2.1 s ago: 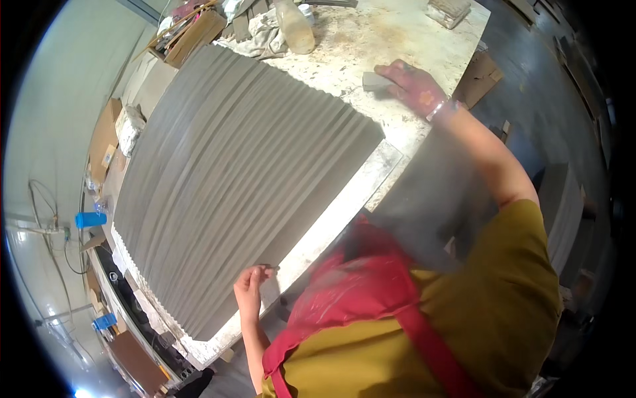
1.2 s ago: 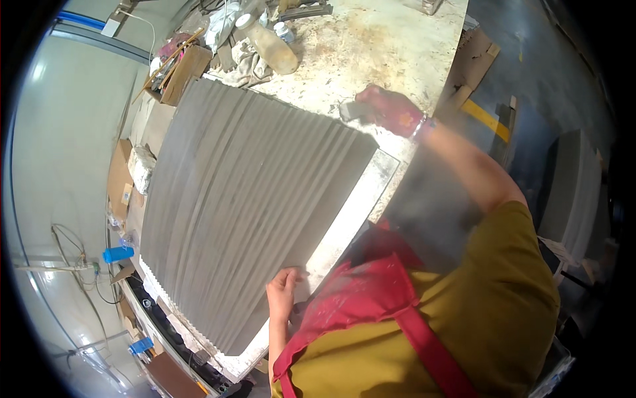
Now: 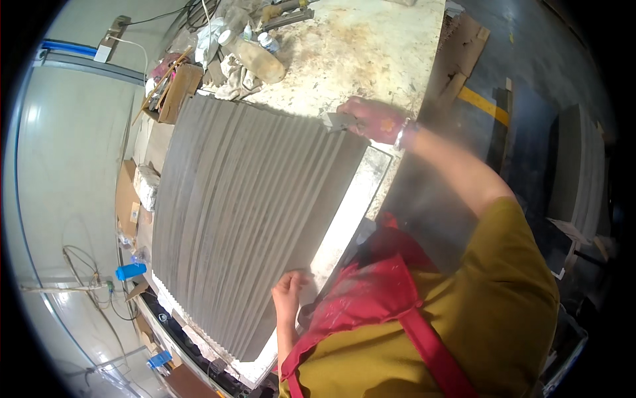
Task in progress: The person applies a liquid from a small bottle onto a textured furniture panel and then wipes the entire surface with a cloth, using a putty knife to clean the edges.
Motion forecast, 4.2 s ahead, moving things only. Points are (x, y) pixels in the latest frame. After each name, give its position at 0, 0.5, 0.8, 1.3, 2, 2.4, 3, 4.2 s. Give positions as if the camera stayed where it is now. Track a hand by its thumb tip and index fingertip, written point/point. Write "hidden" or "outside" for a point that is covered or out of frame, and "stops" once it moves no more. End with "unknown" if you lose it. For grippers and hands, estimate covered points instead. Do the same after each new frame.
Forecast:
grey sanding block: (339, 120) (332, 111) (328, 105) (334, 117) (335, 119) (343, 86) (328, 111) (266, 343)
small thin metal blade: hidden hidden hidden hidden hidden hidden (311, 272) (217, 327)
left hand: (297, 274)/(303, 275) (297, 274)/(302, 275) (297, 275)/(302, 275) (297, 275)/(303, 274) (298, 273)/(303, 274) (298, 273)/(303, 273) (302, 273)/(305, 269) (211, 331)/(210, 321)
right hand: (351, 129)/(340, 114) (347, 118)/(339, 103) (343, 118)/(335, 102) (349, 125)/(337, 108) (350, 126)/(339, 110) (347, 101)/(348, 84) (335, 122)/(338, 106) (251, 324)/(254, 332)

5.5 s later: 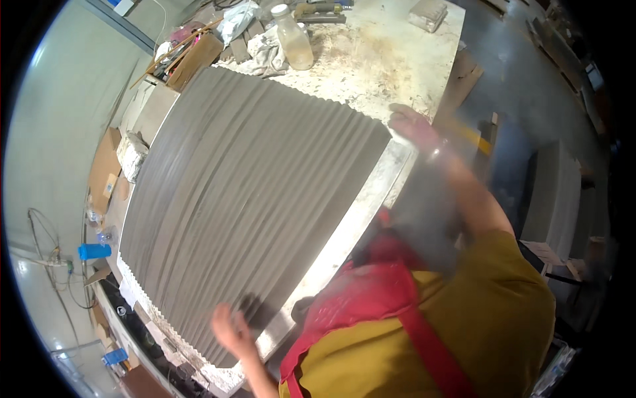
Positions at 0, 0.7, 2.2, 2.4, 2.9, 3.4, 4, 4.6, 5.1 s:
large translucent bottle with white cap: (294, 40) (294, 40) (352, 14) stops
small white bottle with blue label: (302, 34) (302, 34) (302, 34) (302, 34) (304, 39) (307, 44) (297, 140) (293, 146) (297, 154)
small white bottle cap: (299, 29) (299, 29) (299, 29) (299, 29) hidden hidden hidden (341, 79) (342, 77)
left hand: (238, 314)/(227, 307) (303, 263)/(293, 245) (311, 241)/(308, 231) (311, 243)/(309, 234) (307, 244)/(304, 236) (300, 222)/(297, 215) (317, 149)/(275, 129) (315, 153)/(288, 133) (320, 160)/(291, 147)
right hand: (390, 125)/(390, 109) (379, 145)/(373, 127) outside outside (291, 28)/(290, 25) (305, 46)/(302, 40) (308, 141)/(287, 125) (346, 83)/(335, 73) (309, 22)/(307, 22)

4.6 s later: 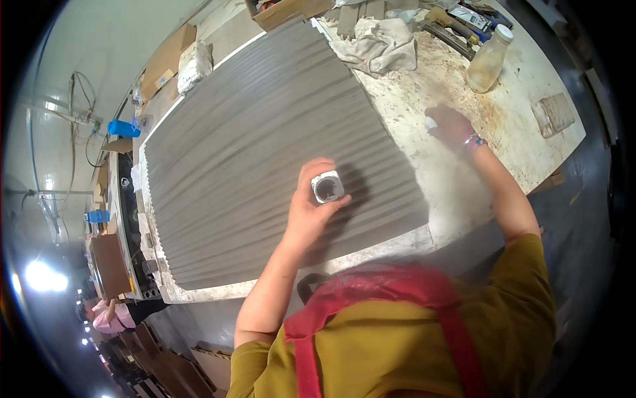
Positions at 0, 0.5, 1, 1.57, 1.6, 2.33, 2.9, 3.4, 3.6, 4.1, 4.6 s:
small white bottle with blue label: (328, 188) (329, 195) (317, 193) (326, 197) (327, 198) (344, 233) (350, 230) (351, 231) (360, 238) (378, 248) (376, 244)
narrow metal putty knife: hidden hidden hidden (420, 69) (420, 75) (352, 239) (363, 231) (377, 234) (386, 243) (438, 240) (441, 189)
left hand: (347, 200)/(333, 168) (348, 208)/(331, 178) (338, 208)/(321, 180) (342, 216)/(327, 186) (342, 215)/(327, 184) (355, 242)/(349, 213) (358, 239)/(352, 214) (362, 241)/(355, 214) (365, 247)/(362, 223) (385, 261)/(383, 234) (383, 259)/(379, 233)
right hand: (432, 129)/(429, 111) (437, 34)/(436, 31) (443, 33)/(443, 31) (431, 72)/(428, 77) (430, 80)/(428, 84) (376, 242)/(365, 232) (373, 233)/(376, 228) (388, 238)/(395, 231) (399, 249)/(399, 244) (446, 230)/(434, 232) (446, 196)/(439, 194)

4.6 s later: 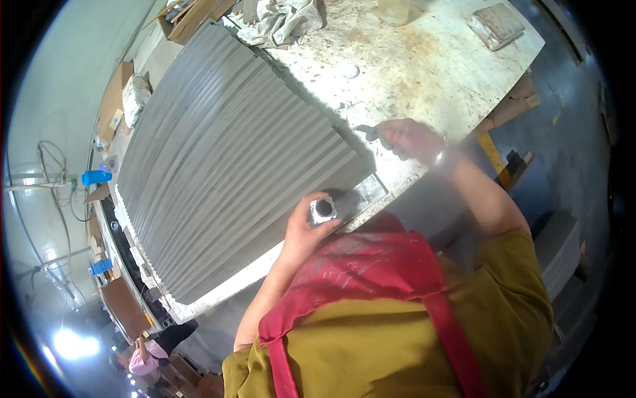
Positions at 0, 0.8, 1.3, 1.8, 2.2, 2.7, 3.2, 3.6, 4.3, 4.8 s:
narrow metal putty knife: (376, 133) (366, 137) (366, 132) (365, 136) (364, 132) (364, 139) (362, 132) (361, 130) (363, 134) (363, 127)
right hand: (383, 139)/(377, 140) (374, 131)/(366, 131) (374, 127)/(366, 126) (373, 129)/(365, 128) (374, 126)/(367, 128) (373, 134)/(365, 132) (372, 127)/(366, 128) (374, 129)/(365, 126) (371, 131)/(366, 129) (368, 124)/(364, 124)

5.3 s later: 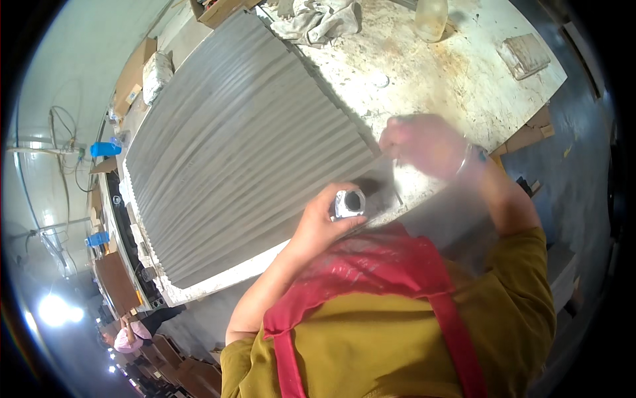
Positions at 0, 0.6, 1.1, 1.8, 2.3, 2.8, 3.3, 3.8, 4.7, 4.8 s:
small white bottle with blue label: (348, 204) (346, 169) (352, 177) (313, 135) (320, 128) (309, 132) (309, 139) (313, 138) (370, 2) outside
small white bottle cap: (381, 80) (381, 80) (381, 80) (381, 80) (379, 82) hidden hidden hidden outside outside
narrow metal putty knife: (382, 159) (388, 148) (379, 165) (376, 98) (378, 81) (326, 114) (324, 127) (334, 118) hidden hidden
left hand: (361, 221)/(353, 190) (361, 183)/(344, 157) (365, 194)/(354, 163) (327, 148)/(312, 122) (332, 141)/(319, 115) (321, 144)/(309, 120) (322, 154)/(310, 125) (324, 149)/(311, 129) (273, 184)/(263, 164) (274, 197)/(267, 182)
right hand: (394, 159)/(387, 151) (393, 138)/(376, 152) (396, 153)/(391, 155) (381, 100)/(377, 102) (374, 94)/(380, 84) (328, 133)/(315, 106) (323, 141)/(321, 120) (320, 137)/(313, 106) (362, 4)/outside (364, 2)/outside

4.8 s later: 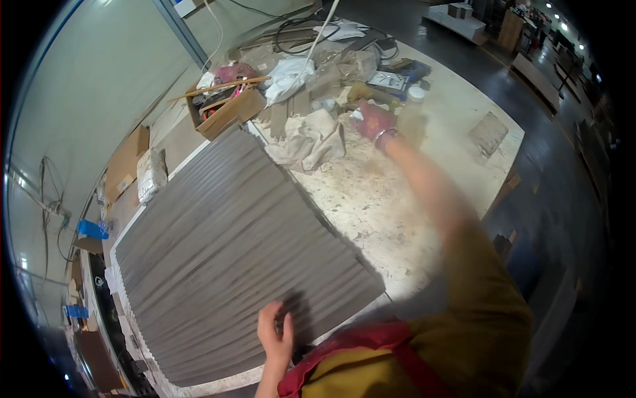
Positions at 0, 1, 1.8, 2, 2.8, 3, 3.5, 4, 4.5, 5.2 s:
crumpled off-white cloth: (310, 141) (310, 141) (401, 222) (404, 229) (417, 216) (408, 245) (385, 252) (415, 238) (462, 256) (404, 298)
left hand: (284, 315)/(279, 303) (276, 323)/(272, 315) (326, 332)/(324, 310) (321, 330)/(324, 311) stops
right hand: (351, 124)/(362, 110) (351, 101)/(352, 92) (404, 220)/(398, 206) (399, 244)/(388, 231) (406, 233)/(401, 224) (386, 269)/(378, 259) (387, 263)/(376, 265) (409, 239)/(397, 231) (475, 231)/(468, 216) (408, 284)/(413, 256)

